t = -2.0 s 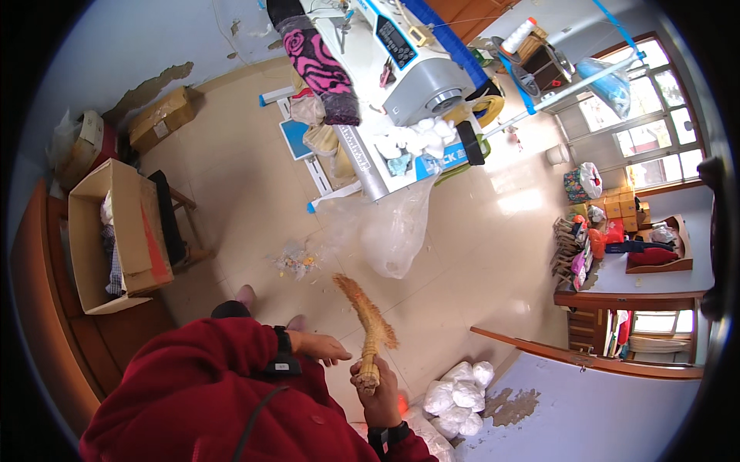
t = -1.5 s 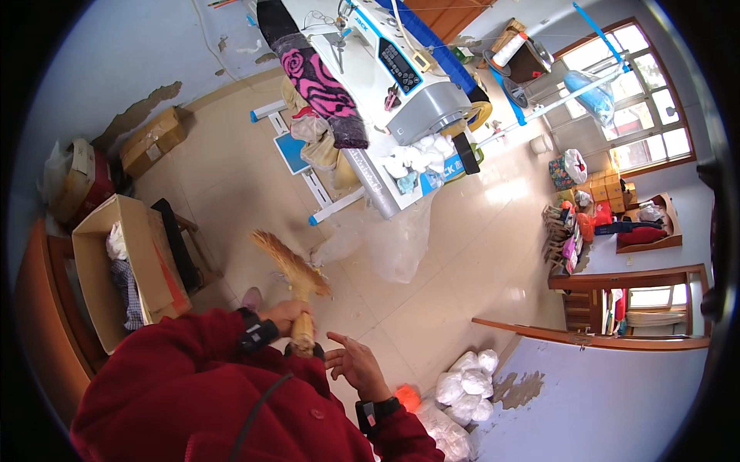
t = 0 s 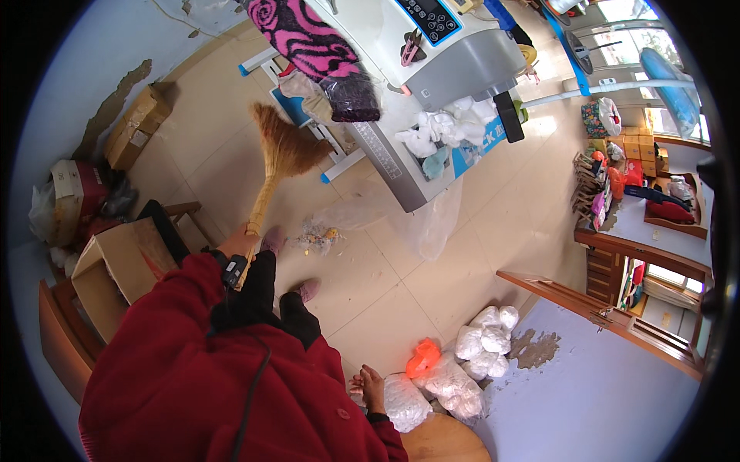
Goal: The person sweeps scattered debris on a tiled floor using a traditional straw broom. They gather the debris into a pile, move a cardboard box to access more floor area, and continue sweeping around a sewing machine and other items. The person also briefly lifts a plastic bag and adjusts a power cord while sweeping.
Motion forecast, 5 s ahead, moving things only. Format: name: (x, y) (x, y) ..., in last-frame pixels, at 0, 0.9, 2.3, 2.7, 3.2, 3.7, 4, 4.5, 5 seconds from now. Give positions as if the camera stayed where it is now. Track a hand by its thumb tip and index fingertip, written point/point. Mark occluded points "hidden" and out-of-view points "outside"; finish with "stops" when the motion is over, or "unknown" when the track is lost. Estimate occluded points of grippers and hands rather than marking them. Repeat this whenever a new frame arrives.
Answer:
straw broom: (272, 179) (261, 208) (251, 201) (280, 180) (304, 152) (284, 145) (276, 140) (291, 145) (291, 150)
left hand: (259, 236)/(257, 231) (245, 264)/(239, 252) (229, 285)/(221, 260) (256, 257)/(250, 231) (260, 199)/(263, 176) (229, 203)/(231, 186) (219, 178)/(225, 160) (236, 190)/(241, 170) (252, 209)/(250, 192)
right hand: (362, 370)/(361, 366) (362, 389)/(360, 385) (360, 365)/(359, 360) (354, 368)/(353, 364) (351, 374)/(349, 370) (347, 367)/(346, 363) (344, 367)/(343, 363) (351, 358)/(351, 353) (349, 361)/(348, 358)

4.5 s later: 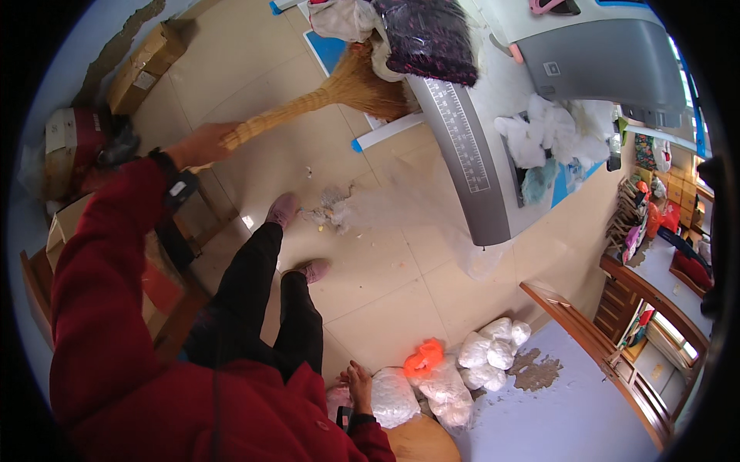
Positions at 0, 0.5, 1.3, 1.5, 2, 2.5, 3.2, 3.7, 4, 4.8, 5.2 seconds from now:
straw broom: (316, 99) (316, 106) (318, 104) (332, 110) (321, 97) (329, 111) (293, 93) (319, 98) (295, 83) (312, 55) (332, 70)
left hand: (231, 154)/(243, 127) (252, 179)/(254, 155) (260, 182)/(263, 157) (273, 177)/(278, 151) (273, 172)/(271, 144) (273, 186)/(272, 154) (213, 165)/(223, 133) (222, 162)/(239, 128) (195, 149)/(210, 117) (201, 65)/(209, 55) (217, 92)/(224, 73)
right hand: (350, 368)/(350, 361) (347, 370)/(346, 364) (346, 363)/(345, 357) (346, 362)/(345, 357) (344, 358)/(343, 353) (346, 359)/(344, 354) (346, 358)/(345, 352) (341, 353)/(341, 347) (338, 354)/(338, 348) (334, 358)/(333, 353) (330, 354)/(329, 348)

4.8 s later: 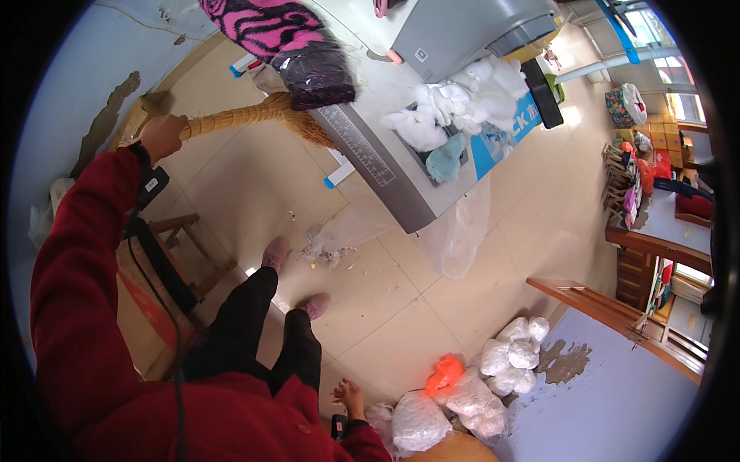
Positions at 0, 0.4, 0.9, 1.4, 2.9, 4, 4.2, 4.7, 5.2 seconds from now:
straw broom: (261, 112) (278, 121) (265, 123) (254, 122) (253, 146) (237, 223) (237, 246) (246, 222) (232, 263)
left hand: (176, 136)/(181, 127) (191, 156)/(194, 140) (177, 150)/(188, 130) (162, 163)/(173, 139) (174, 198)/(181, 175) (185, 318)/(185, 302) (202, 334)/(203, 324) (246, 300)/(244, 297) (226, 353)/(221, 342)
right hand: (341, 383)/(341, 378) (336, 379)/(336, 375) (336, 386)/(336, 382) (340, 381)/(341, 376) (347, 382)/(347, 377) (343, 366)/(345, 358) (342, 367)/(344, 358) (324, 369)/(328, 359) (303, 359)/(305, 347)

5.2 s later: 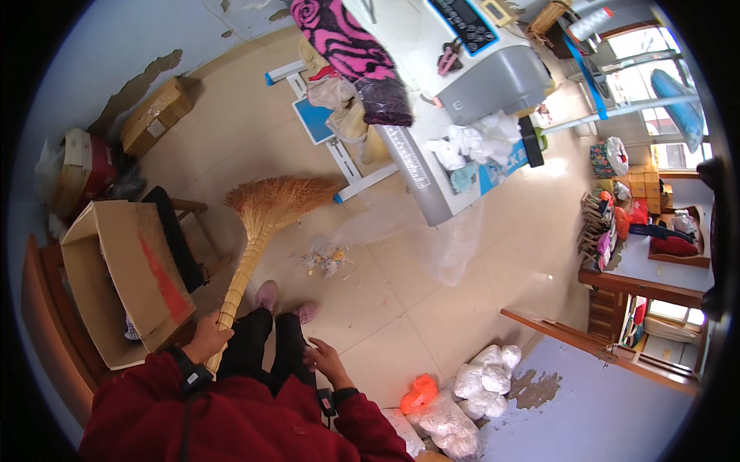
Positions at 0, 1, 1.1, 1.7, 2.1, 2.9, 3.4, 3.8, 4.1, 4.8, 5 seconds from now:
straw broom: (256, 245) (329, 251) (330, 253) (352, 196) (377, 193) (360, 214) (324, 198) (343, 184) (344, 181) (327, 168) (320, 163)
left hand: (233, 331)/(228, 319) (263, 342)/(248, 316) (263, 342)/(248, 317) (263, 344)/(249, 322) (264, 342)/(250, 320) stops
right hand: (306, 347)/(307, 338) (340, 335)/(349, 328) (339, 336)/(349, 330) (379, 286)/(389, 268) (408, 282)/(410, 250) (374, 296)/(381, 267) (299, 273)/(308, 270) (300, 239)/(324, 233) (303, 221)/(328, 216) (268, 193)/(294, 197) (258, 195)/(285, 198)

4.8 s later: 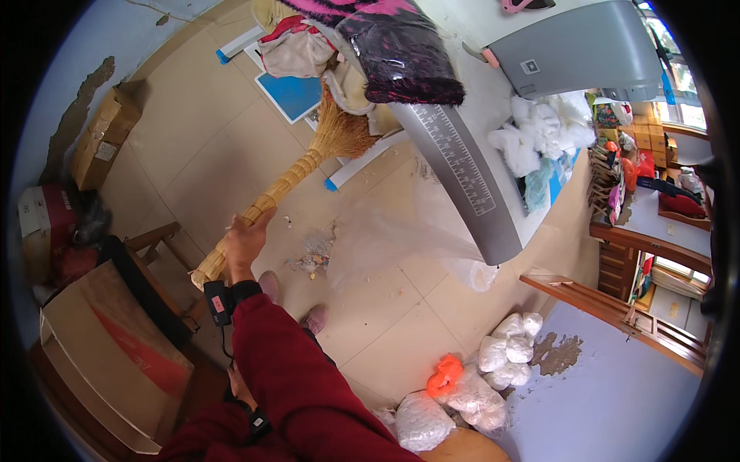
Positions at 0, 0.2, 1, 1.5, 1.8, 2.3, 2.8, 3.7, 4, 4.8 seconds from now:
straw broom: (310, 162) (300, 158) (286, 167) (298, 172) (286, 184) (277, 231) (313, 294) (350, 344) (275, 331) (348, 339)
left hand: (265, 376)/(257, 356) (249, 345)/(248, 324) (231, 277)/(234, 254) (256, 367)/(248, 349) (259, 379)/(248, 363) (262, 376)/(247, 351) (270, 383)/(255, 359) (288, 409)/(277, 395) (254, 413)/(244, 403) (256, 418)/(249, 409)
right hand: (236, 216)/(273, 210) (224, 224)/(261, 215) (212, 234)/(249, 222) (226, 250)/(262, 235) (231, 270)/(266, 248) (271, 332)/(288, 303) (344, 377)/(352, 354) (381, 410)/(384, 389) (334, 384)/(327, 362) (394, 404)/(399, 381)

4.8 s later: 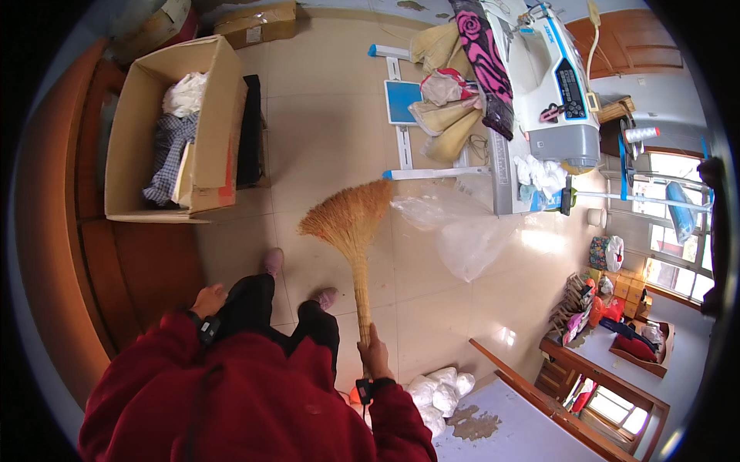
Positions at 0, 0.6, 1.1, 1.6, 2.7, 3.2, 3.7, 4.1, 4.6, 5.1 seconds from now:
straw broom: (358, 266) (391, 273) (409, 263) (397, 271) (430, 261) (439, 273) (445, 259) (434, 262) (455, 274) (433, 271)
large translucent plastic bag: (473, 239) (473, 239) (473, 239) (473, 239) (417, 175) (418, 175) (419, 183) (417, 175) stops
left hand: (226, 296)/(222, 288) (252, 314)/(245, 306) (318, 318)/(317, 302) (452, 283)/(480, 277) (428, 162)/(447, 158) (430, 164)/(449, 159) (431, 173)/(451, 166) (426, 164)/(448, 160) (425, 161)/(447, 158) (417, 162)/(439, 160)
right hand: (360, 342)/(374, 323) (393, 333)/(402, 329) (410, 319)/(420, 313) (381, 323)/(389, 321) (422, 309)/(431, 299) (423, 332)/(433, 322) (429, 308)/(439, 299) (420, 316)/(430, 304) (422, 327)/(438, 318) (410, 321)/(422, 311)

